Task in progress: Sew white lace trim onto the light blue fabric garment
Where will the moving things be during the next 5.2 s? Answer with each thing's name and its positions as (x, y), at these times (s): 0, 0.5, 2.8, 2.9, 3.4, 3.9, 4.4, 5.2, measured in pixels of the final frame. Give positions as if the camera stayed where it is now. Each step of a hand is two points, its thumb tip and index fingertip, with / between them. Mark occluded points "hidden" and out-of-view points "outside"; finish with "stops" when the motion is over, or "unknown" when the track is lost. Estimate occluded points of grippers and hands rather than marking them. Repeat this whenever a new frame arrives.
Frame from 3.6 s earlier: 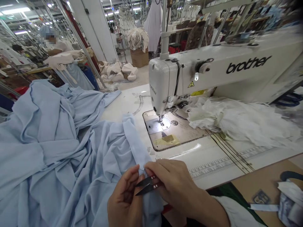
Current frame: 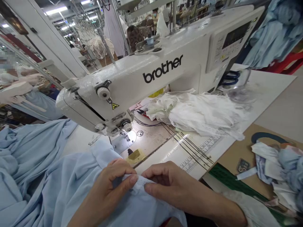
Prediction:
light blue garment: (95, 184) (95, 185) (86, 185) (86, 179) (90, 162) (91, 162) (90, 161) (90, 158)
left hand: (137, 174)/(133, 188) (139, 178)/(143, 186) (121, 181)/(125, 165) (119, 164)/(122, 148) (122, 143)/(123, 147) (119, 143)/(119, 150) (118, 143)/(118, 149) (112, 149)/(118, 148)
right hand: (143, 188)/(137, 194) (142, 189)/(138, 193) (142, 188)/(132, 176) (142, 186)/(132, 172) (136, 162)/(131, 151) (135, 160)/(131, 150) (135, 157)/(128, 147) (133, 157)/(129, 147)

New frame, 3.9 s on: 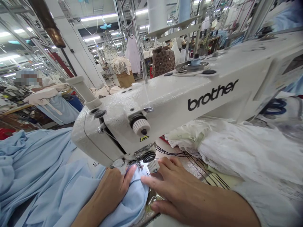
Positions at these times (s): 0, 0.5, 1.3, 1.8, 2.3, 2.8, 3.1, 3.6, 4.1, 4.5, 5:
light blue garment: (92, 197) (91, 192) (93, 188) (94, 187) (91, 189) (92, 192) (92, 191) (90, 191) (89, 192) (92, 189) (92, 187)
left hand: (129, 169)/(127, 179) (127, 169)/(125, 175) (120, 175)/(126, 174) (126, 172)/(127, 174) (127, 172)/(130, 173) (133, 180)/(139, 175) (131, 184)/(139, 175) (132, 183)/(139, 173) (132, 182)/(139, 176) (135, 182)/(138, 174) (134, 181)/(138, 173)
right hand: (152, 209)/(146, 187) (152, 203)/(142, 182) (149, 201)/(143, 181) (150, 200)/(144, 182) (152, 203)/(143, 182) (150, 203)/(144, 180) (149, 200)/(144, 179) (150, 202)/(143, 178) (151, 200)/(147, 188) (150, 200)/(151, 189) (150, 199)/(149, 184)

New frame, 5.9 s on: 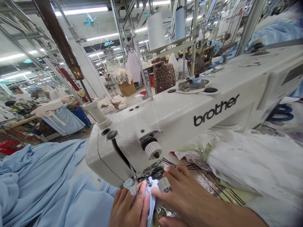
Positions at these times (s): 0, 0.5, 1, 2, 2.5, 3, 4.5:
red and black thread snips: (173, 154) (173, 154) (173, 154) (173, 154) (173, 154) (166, 154) outside
light blue garment: (98, 204) (98, 203) (96, 207) outside outside hidden outside
left hand: (143, 197)/(144, 191) (141, 195)/(141, 192) (143, 194)/(144, 185) outside/(133, 208) unknown
right hand: (161, 222)/(155, 195) (162, 222)/(156, 198) (153, 177)/(163, 188) (157, 226)/(163, 225) outside (162, 164)/(161, 154) outside

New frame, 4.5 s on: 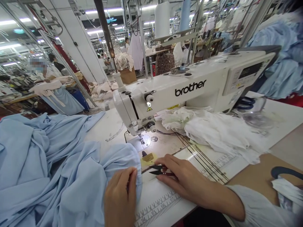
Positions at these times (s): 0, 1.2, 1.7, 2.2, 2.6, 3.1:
red and black thread snips: (161, 170) (145, 172) (146, 172) (147, 172) (144, 174) (144, 173)
light blue garment: (92, 186) (98, 178) (102, 173) (106, 169) (96, 181) (96, 181)
right hand: (160, 176)/(154, 166) (142, 177)/(144, 174) unknown

